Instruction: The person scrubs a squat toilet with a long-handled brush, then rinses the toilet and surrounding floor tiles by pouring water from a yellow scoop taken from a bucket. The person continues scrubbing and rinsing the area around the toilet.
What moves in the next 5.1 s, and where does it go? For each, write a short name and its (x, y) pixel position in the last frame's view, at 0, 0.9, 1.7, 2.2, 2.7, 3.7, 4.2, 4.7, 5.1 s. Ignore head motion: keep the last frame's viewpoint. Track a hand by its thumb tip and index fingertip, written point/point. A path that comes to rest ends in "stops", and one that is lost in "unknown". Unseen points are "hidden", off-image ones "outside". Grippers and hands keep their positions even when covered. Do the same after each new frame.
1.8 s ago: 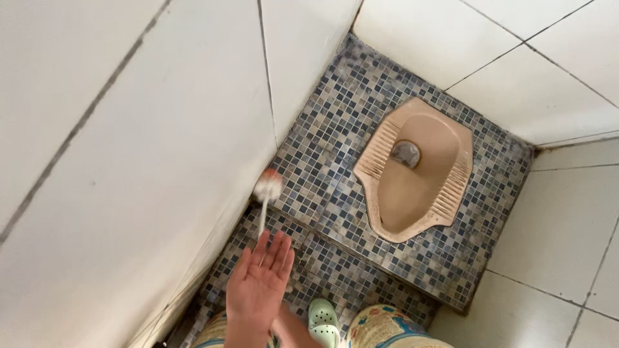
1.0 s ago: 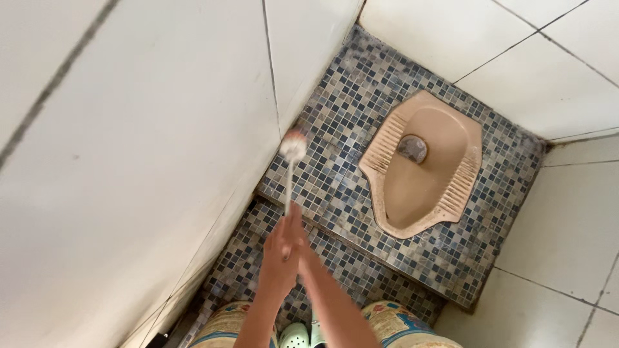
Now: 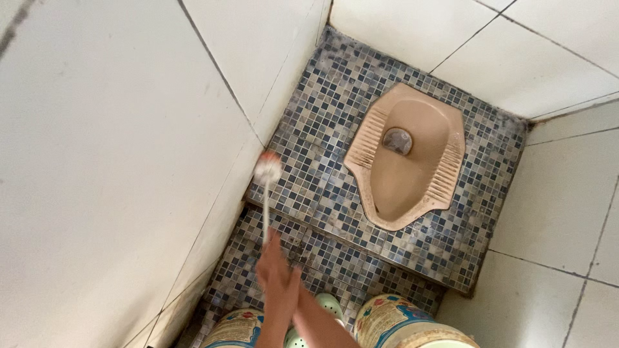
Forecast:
white toilet brush with orange-tipped bristles: (267, 192) (275, 179) (294, 204) (292, 173) (345, 249) (352, 211) (388, 155) (366, 176) (392, 138)
left hand: (303, 265)/(275, 240) (278, 258)/(258, 242) (285, 267)/(265, 247) (286, 269)/(267, 246) (298, 270)/(279, 246) (326, 254)/(308, 233) (358, 236)/(336, 215) (372, 218)/(350, 198) (383, 194)/(366, 174)
right hand: (273, 252)/(271, 254) (276, 235)/(281, 215) (324, 264)/(319, 238) (316, 230)/(311, 203) (381, 318)/(372, 290) (373, 276)/(372, 251) (393, 195)/(397, 179) (381, 228)/(382, 209) (391, 185)/(396, 170)

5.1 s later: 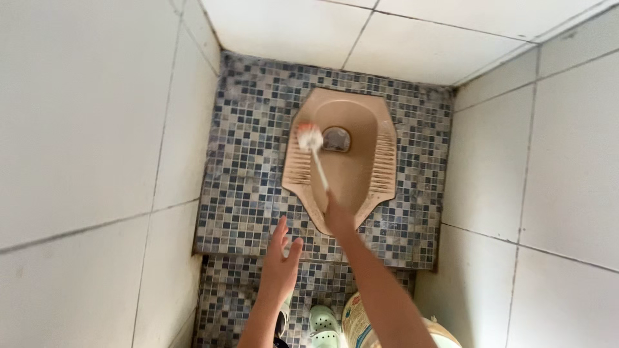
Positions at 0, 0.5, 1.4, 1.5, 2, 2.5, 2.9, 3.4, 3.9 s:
white toilet brush with orange-tipped bristles: (316, 158) (305, 183) (306, 163) (308, 148) (304, 213) (312, 149) (303, 188) (318, 179) (322, 146)
left hand: (300, 242)/(284, 221) (293, 239)/(280, 219) (281, 242)/(268, 222) (277, 242)/(265, 222) (285, 236)/(274, 217) (279, 232)/(268, 213) (291, 223)/(281, 203) (289, 226)/(277, 208) (291, 226)/(278, 208)
right hand: (328, 204)/(329, 188) (325, 239)/(324, 216) (318, 218)/(321, 200) (318, 199)/(320, 182) (317, 278)/(321, 256) (318, 199)/(321, 182) (315, 248)/(320, 228) (324, 244)/(329, 221) (324, 190)/(328, 177)

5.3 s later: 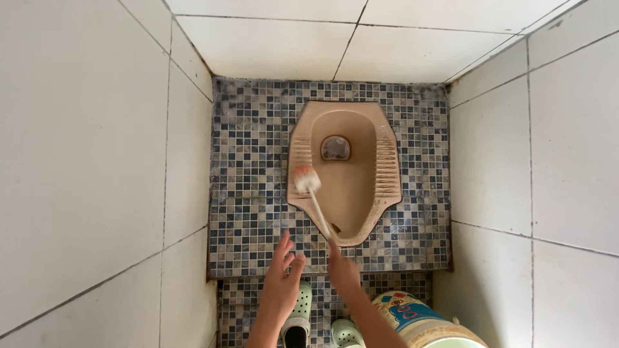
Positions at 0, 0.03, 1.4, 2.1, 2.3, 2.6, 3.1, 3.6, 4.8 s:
white toilet brush with orange-tipped bristles: (314, 198) (311, 190) (340, 210) (397, 219) (399, 186) (403, 161) (399, 184) (401, 221) (407, 181)
left hand: (301, 254)/(287, 235) (300, 254)/(286, 234) (302, 268)/(285, 247) (392, 254)/(371, 229) (392, 245)/(372, 223) (402, 231)/(380, 211) (415, 228)/(393, 207) (422, 230)/(398, 211) (425, 229)/(400, 209)
right hand: (331, 256)/(332, 239) (328, 245)/(329, 227) (358, 269)/(359, 249) (406, 270)/(405, 254) (407, 238)/(406, 222) (408, 213)/(409, 199) (410, 238)/(409, 219) (410, 281)/(414, 263) (405, 237)/(408, 224)

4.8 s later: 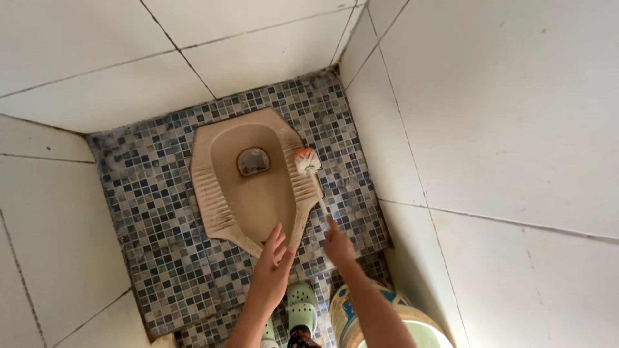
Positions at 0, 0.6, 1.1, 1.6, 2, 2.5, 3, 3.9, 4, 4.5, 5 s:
white toilet brush with orange-tipped bristles: (315, 180) (320, 201) (327, 195) (297, 204) (323, 208) (307, 178) (298, 176) (289, 144) (300, 164) (298, 153) (292, 129)
left hand: (291, 247)/(277, 228) (283, 254)/(269, 234) (287, 258)/(274, 237) (282, 258)/(270, 237) (271, 259)/(259, 240) (272, 256)/(259, 237) (252, 249)/(242, 231) (235, 251)/(226, 232) stops
right hand: (327, 237)/(329, 221) (325, 258)/(329, 241) (324, 257)/(328, 238) (318, 259)/(318, 241) (326, 270)/(330, 251) (329, 234)/(329, 210) (323, 226)/(322, 206) (293, 200)/(298, 184) (310, 222)/(315, 205) (315, 210)/(316, 188) (309, 181)/(311, 164)

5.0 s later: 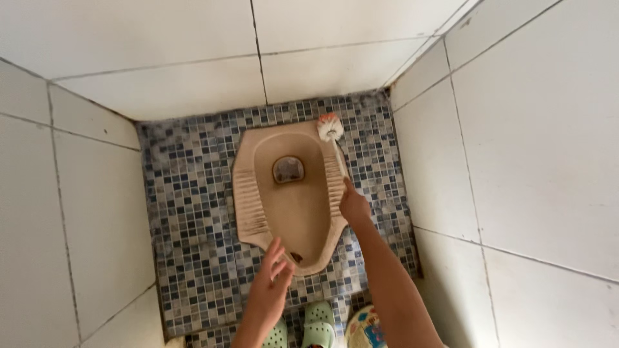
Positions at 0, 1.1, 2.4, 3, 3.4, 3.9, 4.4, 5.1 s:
white toilet brush with orange-tipped bristles: (336, 146) (274, 201) (281, 256) (287, 288) (306, 304) (291, 257) (304, 290) (278, 271)
left hand: (290, 264)/(276, 243) (251, 290)/(240, 268) outside (318, 340)/(303, 326) outside/(320, 340) (311, 303)/(300, 290) (327, 340)/(316, 324) (301, 313)/(296, 302)
right hand: (346, 200)/(350, 183) (303, 251)/(303, 233) (308, 308)/(306, 287) (315, 343)/(312, 324) outside (311, 311)/(303, 303) (331, 345)/(327, 332) (307, 319)/(302, 310)

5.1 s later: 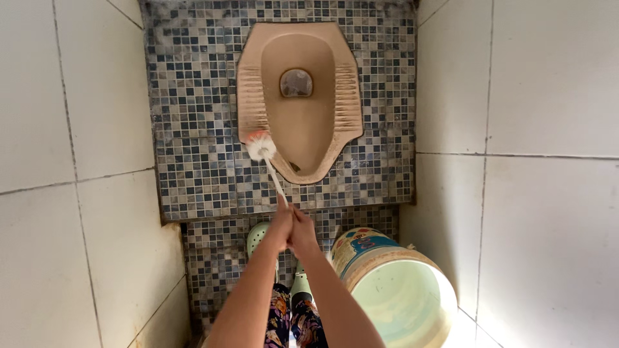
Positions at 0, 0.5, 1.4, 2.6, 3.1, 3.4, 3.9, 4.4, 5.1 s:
white toilet brush with orange-tipped bristles: (269, 166) (287, 177) (328, 206) (346, 173) (372, 189) (343, 178) (346, 151) (339, 175) (336, 181)
left hand: (286, 207)/(283, 201) (295, 212)/(297, 211) (323, 261)/(321, 248) (347, 216)/(344, 205) (359, 230)/(359, 223) (344, 226)/(339, 214) (350, 190)/(344, 181) (341, 220)/(336, 210) (335, 225)/(329, 217)
right hand: (292, 214)/(288, 208) (298, 225)/(299, 214) (326, 268)/(328, 255) (344, 224)/(343, 215) (355, 233)/(357, 223) (343, 234)/(343, 223) (346, 201)/(343, 193) (339, 231)/(337, 223) (336, 233)/(335, 224)

